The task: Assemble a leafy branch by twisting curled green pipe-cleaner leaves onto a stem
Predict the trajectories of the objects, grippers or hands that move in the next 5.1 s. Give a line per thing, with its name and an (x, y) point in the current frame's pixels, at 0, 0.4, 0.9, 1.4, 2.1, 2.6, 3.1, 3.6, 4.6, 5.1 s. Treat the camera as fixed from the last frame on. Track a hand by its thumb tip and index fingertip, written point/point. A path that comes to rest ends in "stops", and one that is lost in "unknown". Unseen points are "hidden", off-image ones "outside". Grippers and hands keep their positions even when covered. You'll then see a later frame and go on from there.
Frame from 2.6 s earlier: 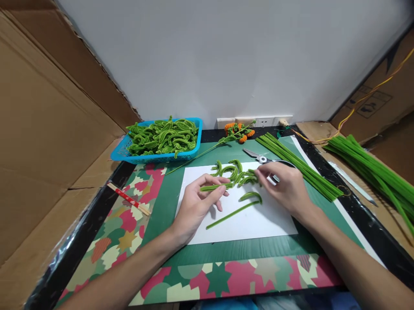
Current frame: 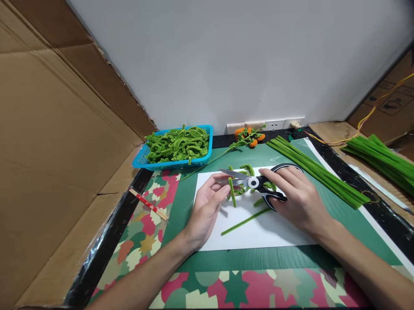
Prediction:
black and white scissors: (259, 183) (258, 185) (257, 189) (256, 193) (255, 195) (255, 196) (257, 200) (257, 201) (264, 182) (283, 165)
short green pipe cleaner: (232, 191) (232, 190) (226, 203) hidden hidden hidden hidden hidden (235, 192) (228, 193)
left hand: (232, 186)/(231, 176) (237, 185)/(234, 185) (239, 190)/(237, 190) (241, 192)/(238, 194) (242, 192)/(238, 195) (243, 195)/(240, 196) (244, 196)/(240, 202) (242, 198)/(240, 204) (239, 187)/(239, 193) (240, 189)/(239, 186)
right hand: (276, 188)/(259, 172) (276, 186)/(258, 174) (274, 187)/(259, 177) (271, 191)/(257, 179) (270, 195)/(257, 181) (271, 198)/(255, 184) (271, 201)/(258, 186) (268, 203)/(258, 190) (280, 184)/(266, 173) (292, 175)/(286, 160)

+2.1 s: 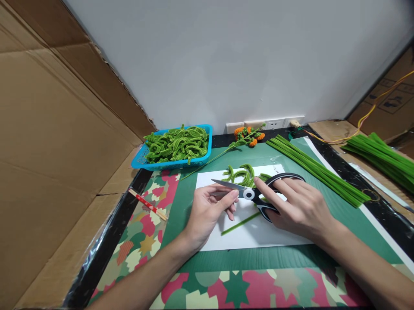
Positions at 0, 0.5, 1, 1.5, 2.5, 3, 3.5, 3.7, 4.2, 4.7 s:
black and white scissors: (255, 195) (255, 196) (256, 199) (256, 200) (263, 181) (283, 164) (281, 164) (283, 164) (283, 165) (281, 169)
short green pipe cleaner: hidden hidden hidden hidden (235, 192) (227, 193) (230, 196) (232, 196) (231, 193) (234, 202)
short green pipe cleaner: hidden hidden hidden hidden hidden hidden hidden (239, 202) (234, 214) (234, 214)
left hand: (242, 192)/(238, 195) (242, 194)/(240, 196) (243, 196)/(240, 202) (242, 197)/(240, 203) (239, 187)/(239, 193) (240, 188)/(238, 186) (241, 192)/(242, 195) (243, 192)/(244, 195) (240, 190)/(242, 195) (242, 191)/(239, 188)
right hand: (270, 195)/(256, 181) (271, 198)/(255, 184) (271, 200)/(258, 186) (268, 202)/(258, 189) (280, 183)/(266, 172) (292, 174)/(286, 159) (289, 172)/(285, 162) (292, 173)/(287, 162) (292, 173)/(290, 154) (290, 176)/(287, 167)

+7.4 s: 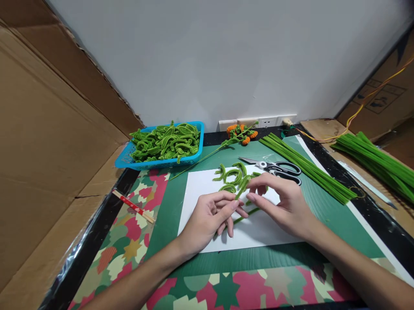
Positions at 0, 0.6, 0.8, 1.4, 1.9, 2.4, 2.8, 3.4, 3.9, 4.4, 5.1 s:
short green pipe cleaner: (241, 191) (244, 195) (243, 198) (242, 202) (241, 204) (241, 203) (241, 202) (241, 199) (242, 191) (240, 195) (241, 195)
left hand: (242, 202)/(242, 206) (248, 208)/(247, 227) (245, 204)/(244, 223) (241, 202)/(239, 212) (242, 207)/(239, 216) (242, 203)/(242, 215) (242, 201)/(242, 211) (243, 201)/(239, 208) (239, 200)/(234, 192) (231, 200)/(233, 201) (232, 202)/(233, 204)
right hand: (250, 194)/(248, 192) (246, 201)/(238, 200) (248, 202)/(234, 199) (249, 199)/(235, 196) (250, 204)/(232, 205) (246, 210)/(230, 201) (247, 205)/(232, 202) (247, 205)/(233, 194) (249, 198)/(239, 187) (243, 201)/(236, 194) (244, 202)/(239, 195)

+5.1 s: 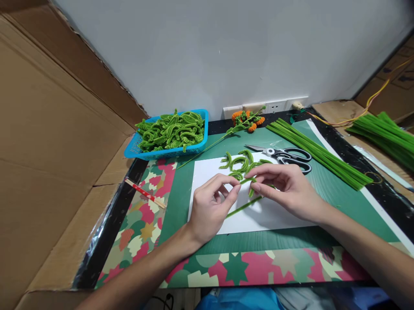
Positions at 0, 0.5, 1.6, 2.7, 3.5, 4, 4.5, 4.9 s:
short green pipe cleaner: (246, 180) (247, 179) (251, 180) (250, 185) (247, 184) (246, 188) (247, 184) (242, 186)
left hand: (238, 187)/(239, 189) (239, 186)/(242, 189) (242, 187)/(249, 191) (249, 188)/(246, 193) (250, 187)/(245, 193) (248, 186)/(244, 193) (250, 190)/(247, 195) (247, 190)/(244, 194)

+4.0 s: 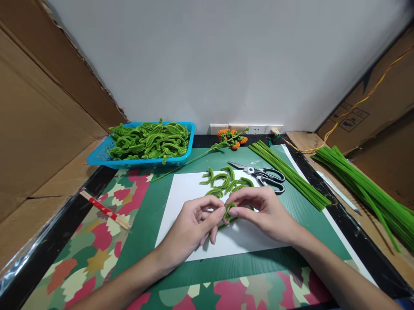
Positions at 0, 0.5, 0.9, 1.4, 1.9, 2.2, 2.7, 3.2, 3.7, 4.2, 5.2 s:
left hand: (230, 208)/(225, 215) (232, 212)/(228, 217) (229, 212)/(225, 216) (226, 206)/(225, 212) (225, 204)/(223, 217) (217, 199)/(223, 212) (229, 210)/(227, 211) (232, 214)/(224, 214) (228, 208)/(222, 216) (228, 206)/(223, 201) (228, 207)/(224, 205)
right hand: (227, 213)/(225, 207) (229, 212)/(225, 203) (228, 215)/(225, 206) (228, 222)/(226, 214) (226, 226)/(227, 221) (228, 220)/(229, 214) (233, 215)/(236, 220) (237, 219)/(238, 227) (234, 212)/(236, 224) (234, 206)/(232, 216) (234, 207)/(227, 204)

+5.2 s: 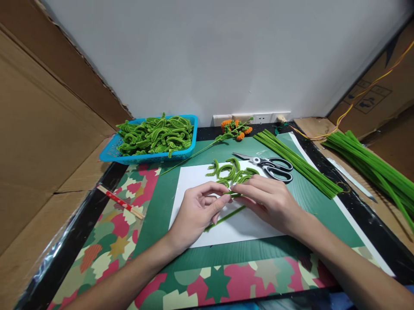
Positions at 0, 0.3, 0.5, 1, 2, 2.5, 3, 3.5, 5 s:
right hand: (239, 196)/(232, 193) (241, 197)/(236, 194) (242, 196)/(236, 193) (242, 196)/(237, 195) (244, 196)/(237, 198) (243, 194)/(236, 196) (238, 195)/(235, 194) (238, 194)/(235, 191) (239, 200)/(244, 203)

